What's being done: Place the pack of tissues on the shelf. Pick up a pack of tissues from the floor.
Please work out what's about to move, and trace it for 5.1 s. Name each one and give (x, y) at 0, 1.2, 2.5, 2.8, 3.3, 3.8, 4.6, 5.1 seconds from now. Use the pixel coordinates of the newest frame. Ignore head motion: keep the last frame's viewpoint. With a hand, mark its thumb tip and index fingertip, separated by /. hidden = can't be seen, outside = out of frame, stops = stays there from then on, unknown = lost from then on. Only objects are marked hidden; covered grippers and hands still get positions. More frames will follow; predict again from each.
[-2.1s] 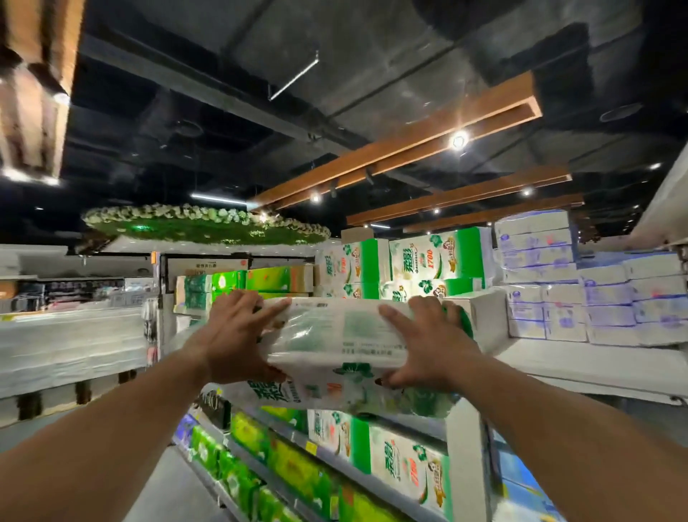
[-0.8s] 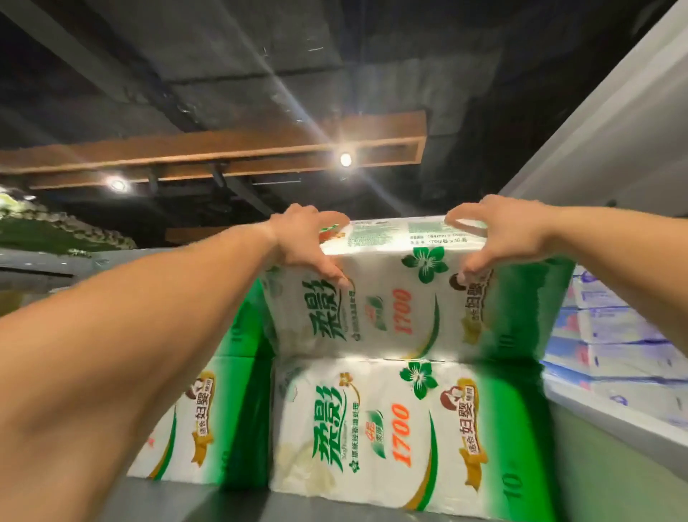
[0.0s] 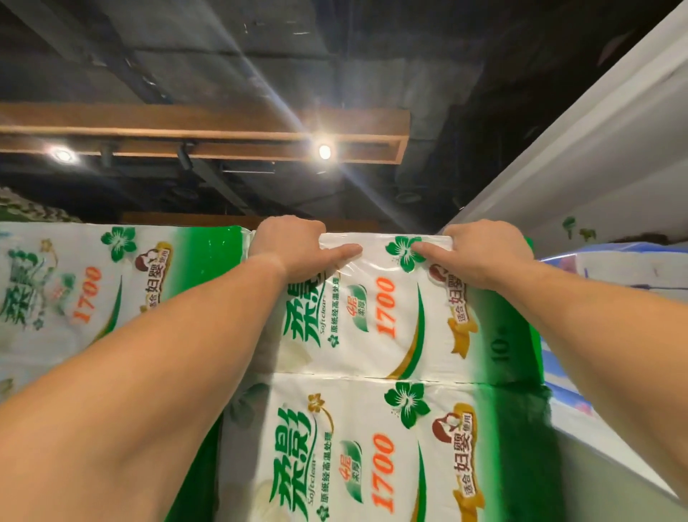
white and green tissue pack: (392, 309) (378, 302) stops
left hand: (361, 245)/(316, 250) outside/(560, 377) unknown
right hand: (409, 243)/(445, 252) outside unknown

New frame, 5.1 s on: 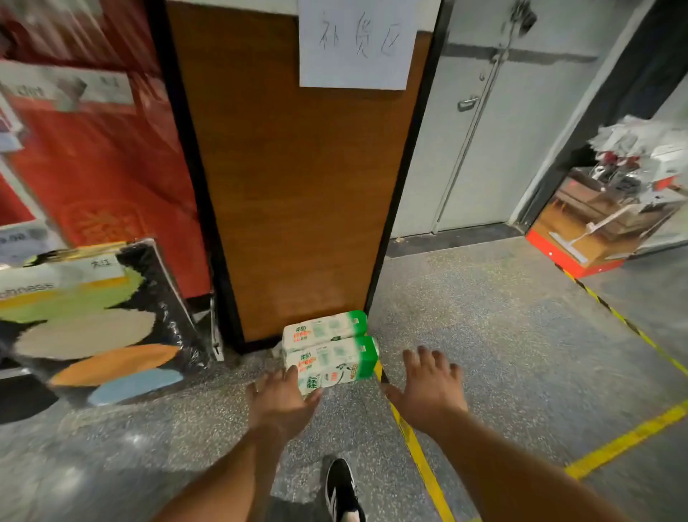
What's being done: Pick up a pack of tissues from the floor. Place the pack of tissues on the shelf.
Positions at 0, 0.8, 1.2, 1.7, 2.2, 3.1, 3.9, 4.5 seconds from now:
white and green tissue pack: (330, 363) (330, 363) (330, 362) (327, 360) (307, 286) hidden hidden hidden
left hand: (322, 387)/(298, 372) (334, 340)/(311, 324) (334, 361)/(309, 340) (322, 371)/(306, 341) (299, 302)/(273, 255) unknown
right hand: (383, 380)/(405, 347) (358, 341)/(365, 318) (347, 363)/(347, 334) (350, 357)/(341, 330) (343, 282)/(326, 242) unknown

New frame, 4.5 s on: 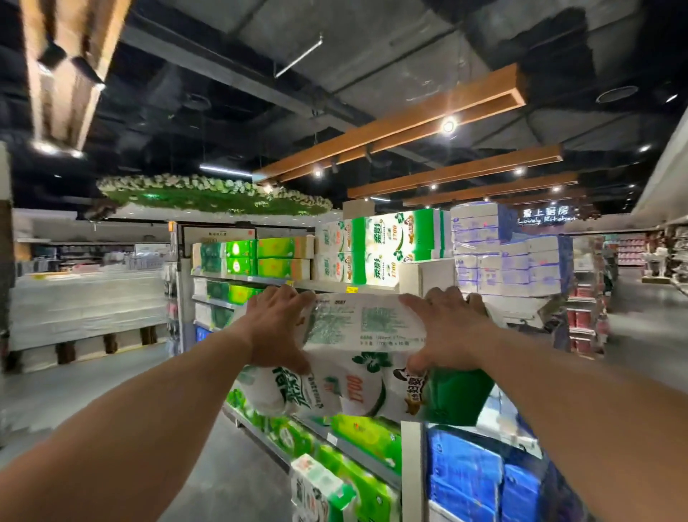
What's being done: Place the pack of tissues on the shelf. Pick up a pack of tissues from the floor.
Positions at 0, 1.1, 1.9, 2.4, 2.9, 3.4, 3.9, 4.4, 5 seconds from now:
white and green tissue pack: (360, 355) (309, 253) (314, 262) (317, 265) (316, 265) (316, 263) hidden hidden hidden
left hand: (314, 372)/(316, 292) (295, 265)/(294, 238) (306, 263)/(315, 247) (318, 256)/(317, 253) (317, 255)/(316, 254) (332, 263)/(342, 256) (303, 316)/(328, 313) (254, 411)/(271, 410) outside
right hand: (405, 368)/(399, 292) (320, 264)/(322, 238) (321, 260)/(328, 247) (319, 255)/(336, 253) (321, 255)/(335, 253) (339, 262)/(351, 256) (296, 324)/(297, 325) (222, 409)/(195, 433) outside

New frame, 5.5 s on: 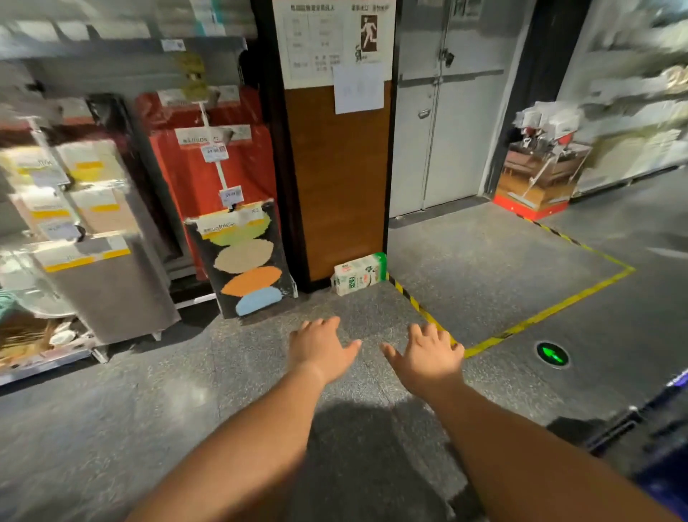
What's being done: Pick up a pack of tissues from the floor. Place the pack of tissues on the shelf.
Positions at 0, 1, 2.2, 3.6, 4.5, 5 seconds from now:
white and green tissue pack: (360, 273) (360, 273) (361, 267) (331, 190) (222, 142) hidden
left hand: (360, 337)/(336, 316) (369, 210)/(358, 214) (360, 268)/(345, 256) (335, 191)/(310, 173) (275, 166)/(178, 77) unknown
right hand: (384, 341)/(412, 339) (392, 198)/(401, 201) (370, 258)/(369, 249) (352, 179)/(332, 162) (247, 141)/(185, 65) unknown

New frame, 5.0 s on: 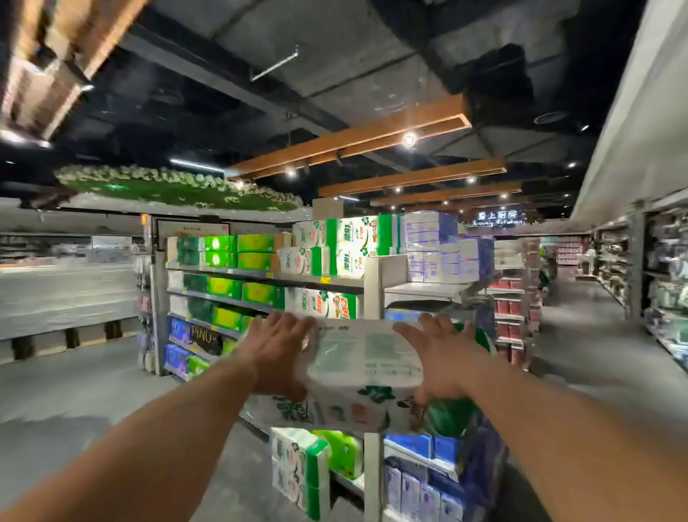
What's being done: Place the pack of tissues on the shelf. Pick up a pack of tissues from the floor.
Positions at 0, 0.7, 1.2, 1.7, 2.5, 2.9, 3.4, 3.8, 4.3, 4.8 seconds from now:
white and green tissue pack: (363, 375) (311, 295) (310, 258) (344, 253) (361, 270) (362, 271) (359, 266) (365, 265) stops
left hand: (306, 398)/(316, 321) (285, 301)/(287, 273) (292, 269)/(287, 245) (318, 262)/(316, 240) (340, 255)/(342, 244) (343, 253)/(342, 246) (332, 259)/(331, 244) (306, 301)/(309, 288) (264, 356)/(270, 345) (261, 368)/(269, 357)
right hand: (418, 400)/(397, 319) (328, 303)/(325, 269) (320, 266)/(315, 243) (338, 260)/(335, 238) (353, 255)/(365, 245) (347, 253)/(363, 246) (343, 253)/(345, 243) (310, 299)/(320, 290) (268, 353)/(284, 347) (266, 370)/(283, 364)

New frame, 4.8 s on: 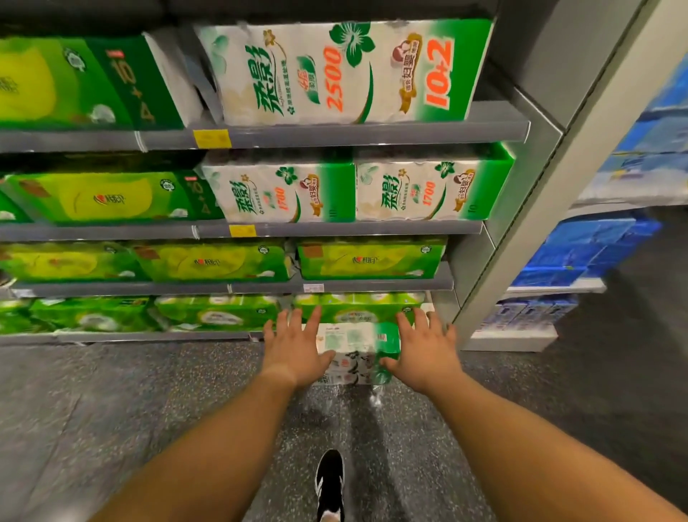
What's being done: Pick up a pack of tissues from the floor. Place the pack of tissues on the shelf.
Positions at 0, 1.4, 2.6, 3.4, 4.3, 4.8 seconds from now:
white and green tissue pack: (349, 344) (343, 333) outside outside outside hidden
left hand: (336, 347)/(315, 301) (320, 347)/(321, 306) unknown
right hand: (378, 354)/(399, 308) (362, 345)/(360, 308) outside unknown

